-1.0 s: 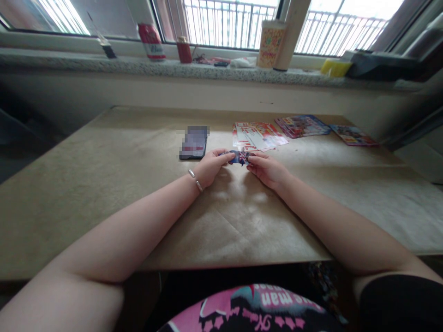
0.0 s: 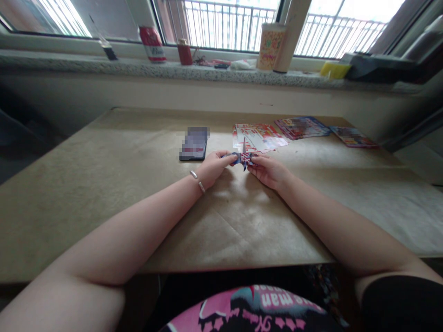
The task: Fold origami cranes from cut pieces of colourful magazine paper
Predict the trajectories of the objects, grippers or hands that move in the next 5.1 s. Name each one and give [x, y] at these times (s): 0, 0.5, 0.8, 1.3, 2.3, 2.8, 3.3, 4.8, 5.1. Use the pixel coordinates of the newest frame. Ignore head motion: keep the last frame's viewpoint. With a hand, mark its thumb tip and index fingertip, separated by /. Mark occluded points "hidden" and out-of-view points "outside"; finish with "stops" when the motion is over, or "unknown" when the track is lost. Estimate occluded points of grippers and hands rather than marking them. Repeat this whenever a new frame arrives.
left hand: [240, 157]/[236, 163] [236, 152]/[237, 159] [237, 153]/[239, 160] [241, 152]/[240, 159] [237, 153]/[236, 154] [242, 162]/[236, 147] [242, 159]/[235, 162] [243, 160]/[240, 166] [243, 157]/[241, 163]
right hand: [248, 159]/[248, 156] [248, 153]/[248, 155] [248, 152]/[248, 155] [251, 150]/[251, 152] [256, 148]/[256, 147] [249, 156]/[251, 159] [246, 159]/[247, 160] [247, 152]/[249, 155] [248, 151]/[250, 154]

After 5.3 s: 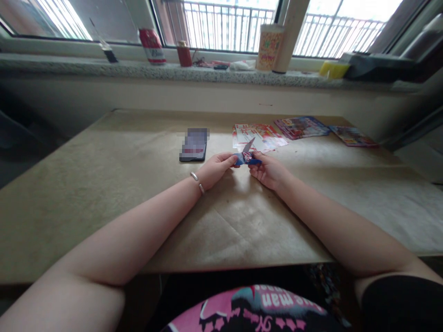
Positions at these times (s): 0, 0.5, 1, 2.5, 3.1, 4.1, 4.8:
blue patterned origami crane: [246, 158] [247, 156] [247, 153] [220, 132] stops
colourful magazine square with blue side: hidden hidden hidden hidden hidden [262, 145] [252, 149]
red and white magazine square: [262, 138] [262, 138] [262, 138] [262, 138] [262, 138] [262, 141] [253, 146]
left hand: [242, 157]/[241, 162] [240, 158]/[237, 166] [235, 157]/[234, 160] [234, 174]/[228, 166] [234, 174]/[229, 164] [235, 174]/[229, 166] [236, 173]/[235, 155]
right hand: [250, 151]/[251, 154] [256, 143]/[256, 157] [264, 137]/[258, 152] [227, 129]/[227, 129] [234, 131]/[235, 129] [261, 159]/[263, 151] [255, 167]/[254, 164]

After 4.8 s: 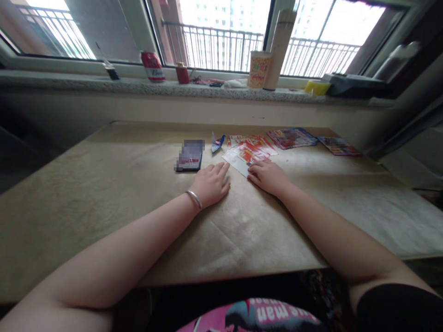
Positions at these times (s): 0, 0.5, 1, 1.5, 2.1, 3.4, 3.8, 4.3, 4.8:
colourful magazine square with blue side: [245, 160] [244, 161] [239, 165] [237, 170] [236, 175] [233, 181] [234, 181] stops
red and white magazine square: [246, 157] [244, 159] [239, 162] [237, 162] [251, 155] [253, 151] stops
left hand: [230, 183]/[229, 165] [236, 191]/[240, 177] [236, 191]/[239, 171] [234, 190]/[236, 180] [234, 183]/[235, 173] [231, 184]/[229, 171] [233, 199]/[230, 171] [234, 195]/[234, 173] [233, 189]/[233, 173]
right hand: [248, 176]/[248, 174] [254, 167]/[252, 159] [247, 178]/[243, 170] [253, 170]/[251, 159] [258, 166]/[255, 160] [246, 194]/[236, 182] [247, 186]/[239, 184] [245, 189]/[236, 183] [247, 191]/[241, 193]

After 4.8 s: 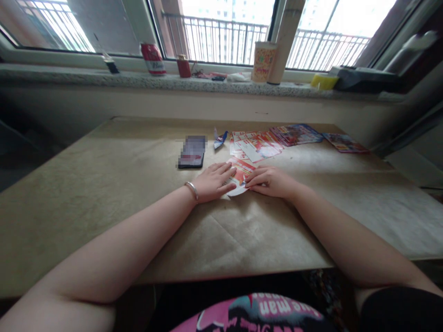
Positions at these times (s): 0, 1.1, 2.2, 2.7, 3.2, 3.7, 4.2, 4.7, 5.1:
colourful magazine square with blue side: [239, 176] [244, 176] [241, 177] [240, 177] [240, 177] [234, 185] stops
left hand: [236, 186]/[236, 170] [237, 188]/[244, 176] [237, 182]/[236, 171] [238, 180]/[235, 169] [237, 180]/[234, 170] [232, 177]/[228, 170] [231, 176]/[232, 171] [235, 171]/[233, 168] [237, 170]/[235, 167]
right hand: [250, 188]/[244, 190] [250, 172]/[254, 174] [247, 182]/[243, 176] [245, 178]/[242, 173] [244, 175]/[244, 172] [240, 181]/[239, 175] [240, 180]/[238, 175] [242, 173]/[240, 171] [242, 172]/[240, 168]

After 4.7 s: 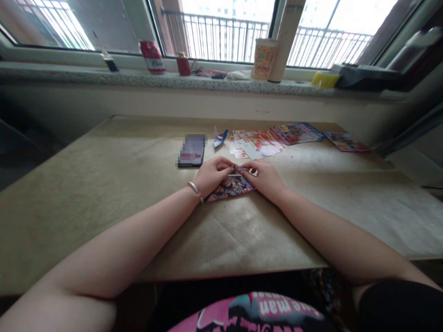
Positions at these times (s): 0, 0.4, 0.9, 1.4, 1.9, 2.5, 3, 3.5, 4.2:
colourful magazine square with blue side: [234, 184] [235, 183] [236, 182] [239, 179] [239, 179] [239, 179] [239, 180] [238, 179] [243, 173]
left hand: [235, 170]/[233, 167] [237, 169]/[235, 166] [235, 168]/[235, 164] [237, 167]/[237, 162] [238, 167]/[236, 163] [238, 166]/[236, 164] [239, 166]/[237, 163] [232, 167]/[231, 160] [237, 176]/[239, 175]
right hand: [242, 172]/[240, 170] [242, 171]/[240, 167] [242, 168]/[240, 167] [243, 168]/[241, 167] [242, 168]/[241, 166] [241, 169]/[241, 167] [240, 164]/[240, 165] [234, 160]/[236, 164] [239, 161]/[240, 163]

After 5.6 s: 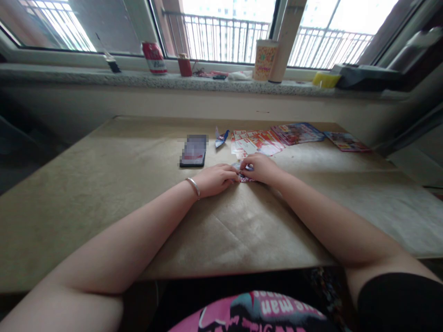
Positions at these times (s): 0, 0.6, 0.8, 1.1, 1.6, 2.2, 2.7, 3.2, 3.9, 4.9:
left hand: [232, 181]/[240, 184] [232, 181]/[240, 184] [232, 180]/[240, 183] [233, 178]/[241, 180] [231, 177]/[240, 178] [228, 179]/[240, 178] [228, 178]/[241, 178] [228, 178]/[240, 178] [230, 179]/[241, 177] [219, 178]/[227, 181]
right hand: [243, 172]/[242, 171] [248, 182]/[242, 185] [248, 182]/[242, 185] [247, 179]/[242, 181] [250, 176]/[242, 179] [261, 176]/[252, 180] [274, 175]/[264, 179] [281, 174]/[272, 180] [250, 178]/[241, 178] [251, 177]/[242, 179]

